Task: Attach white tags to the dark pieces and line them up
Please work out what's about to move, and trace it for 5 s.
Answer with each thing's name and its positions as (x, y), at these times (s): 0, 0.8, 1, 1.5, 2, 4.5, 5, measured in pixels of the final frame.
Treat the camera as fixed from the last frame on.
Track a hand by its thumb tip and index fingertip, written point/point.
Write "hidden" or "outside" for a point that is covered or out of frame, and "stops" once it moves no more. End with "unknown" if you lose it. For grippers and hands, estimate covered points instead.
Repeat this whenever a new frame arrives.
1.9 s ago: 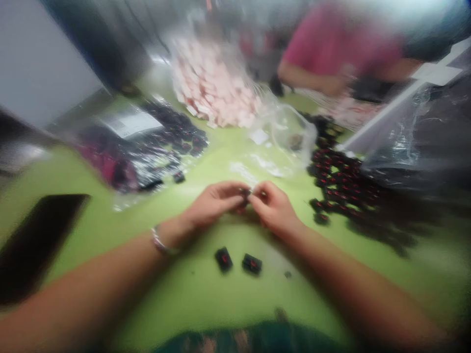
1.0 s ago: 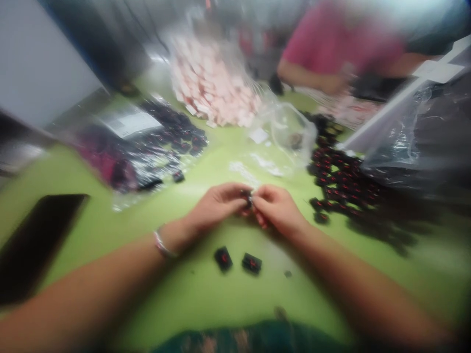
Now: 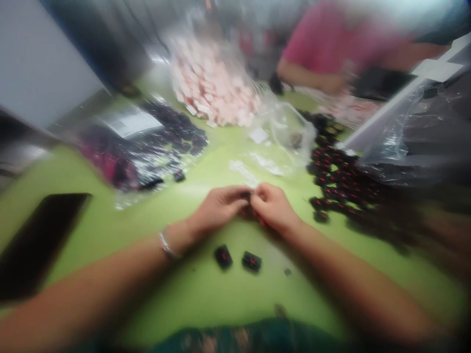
left hand: (249, 204)/(254, 192) (249, 202)/(253, 191) (248, 200)/(252, 187) (250, 206)/(255, 192) (246, 196)/(250, 183) unknown
right hand: (252, 201)/(257, 202) (252, 199)/(257, 202) (249, 194)/(253, 199) (254, 203)/(259, 204) (263, 186)/(261, 198) (301, 222)/(292, 211) (301, 224)/(291, 212)

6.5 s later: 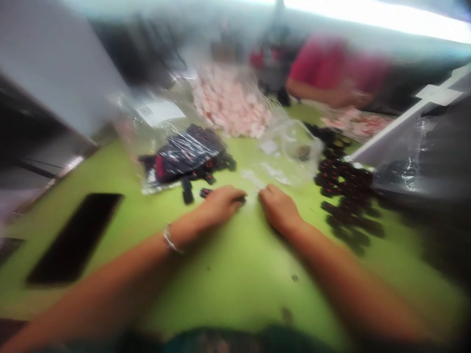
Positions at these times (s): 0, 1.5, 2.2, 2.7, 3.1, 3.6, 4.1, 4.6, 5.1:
small black piece with red mark: (241, 199) (256, 209) (255, 208) (249, 194) (252, 198) (255, 204) stops
left hand: (242, 203)/(248, 197) (260, 205)/(264, 201) (258, 207)/(261, 200) (250, 192)/(250, 184) (254, 198)/(255, 189) (257, 200)/(260, 194) (257, 202)/(260, 195) (257, 206)/(259, 195) (261, 210)/(260, 199)
right hand: (263, 199)/(262, 201) (260, 201)/(260, 207) (259, 207)/(256, 192) (271, 197)/(270, 200) (272, 195)/(270, 199) (262, 203)/(260, 206) (261, 203)/(262, 206) (258, 202)/(263, 208) (259, 204)/(266, 210)

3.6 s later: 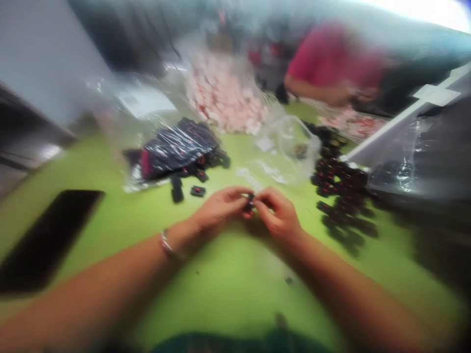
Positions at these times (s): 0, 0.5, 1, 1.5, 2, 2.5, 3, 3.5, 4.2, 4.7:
left hand: (251, 200)/(255, 193) (251, 202)/(255, 195) (251, 206)/(254, 194) (255, 210)/(255, 198) (255, 208)/(253, 198) (254, 214)/(258, 204) (255, 208)/(255, 197) (256, 210)/(256, 200) stops

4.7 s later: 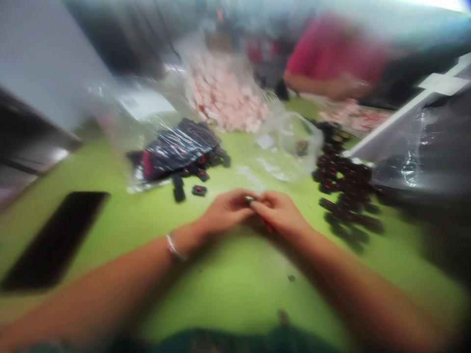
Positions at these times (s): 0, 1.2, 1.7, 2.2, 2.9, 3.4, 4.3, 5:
small black piece with red mark: (252, 202) (252, 250) stops
small black piece with red mark: (199, 190) (240, 188) (246, 197) (247, 200) (240, 185) (240, 186) (248, 202) (248, 202)
left hand: (257, 211)/(257, 198) (245, 190)/(247, 182) (249, 196)/(252, 189) (251, 197)/(250, 194) (243, 184)/(243, 179) (243, 185)/(243, 180) (253, 198)/(257, 192) (253, 198)/(255, 192)
right hand: (251, 202)/(259, 210) (262, 194)/(260, 197) (260, 198)/(256, 201) (256, 200)/(252, 202) (279, 183)/(273, 176) (256, 194)/(255, 196) stops

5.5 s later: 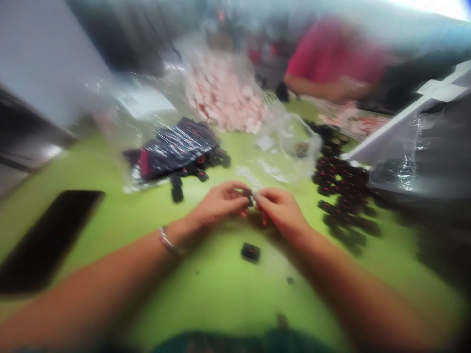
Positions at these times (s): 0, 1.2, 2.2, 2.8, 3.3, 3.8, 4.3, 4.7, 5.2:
small black piece with red mark: (249, 199) (251, 203) (252, 201) (252, 203) (251, 204) (252, 274) stops
small black piece with red mark: hidden hidden hidden hidden hidden (209, 165) (232, 191) (240, 195) (247, 199)
left hand: (251, 201)/(250, 192) (254, 204)/(251, 197) (255, 208)/(253, 200) (255, 207)/(252, 198) (250, 204)/(246, 194) (213, 182)/(213, 183) (231, 183)/(230, 180) (239, 200)/(246, 193) (250, 199)/(253, 192)
right hand: (253, 195)/(257, 205) (253, 199)/(257, 205) (256, 205)/(260, 208) (254, 204)/(259, 207) (251, 201)/(256, 211) (270, 200)/(267, 204) (267, 191)/(264, 194) (266, 194)/(264, 196) (259, 201)/(254, 205)

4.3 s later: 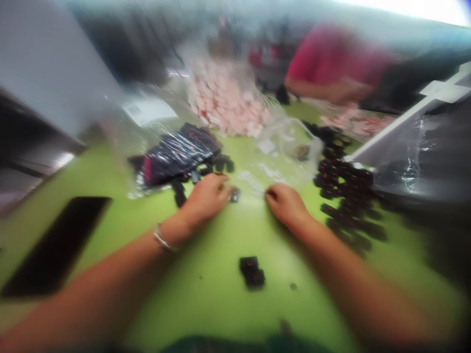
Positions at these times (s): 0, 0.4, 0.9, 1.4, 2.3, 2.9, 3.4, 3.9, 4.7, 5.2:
small black piece with red mark: (234, 195) (242, 199) (248, 204) (249, 205) (239, 192) (240, 193) (250, 205) stops
left hand: (233, 187)/(231, 184) (241, 204)/(247, 196) (251, 204)/(255, 196) (253, 206)/(254, 199) (242, 189)/(241, 182) (243, 191)/(242, 184) (253, 203)/(258, 196) (252, 205)/(255, 197) (251, 206)/(251, 197) (254, 209)/(254, 200)
right hand: (268, 194)/(266, 197) (268, 197)/(266, 199) (260, 205)/(256, 209) (257, 206)/(255, 210) (266, 195)/(264, 198) (264, 197)/(263, 202) (257, 200)/(256, 204) (254, 204)/(258, 204) (251, 203)/(257, 211) (253, 209)/(259, 214)

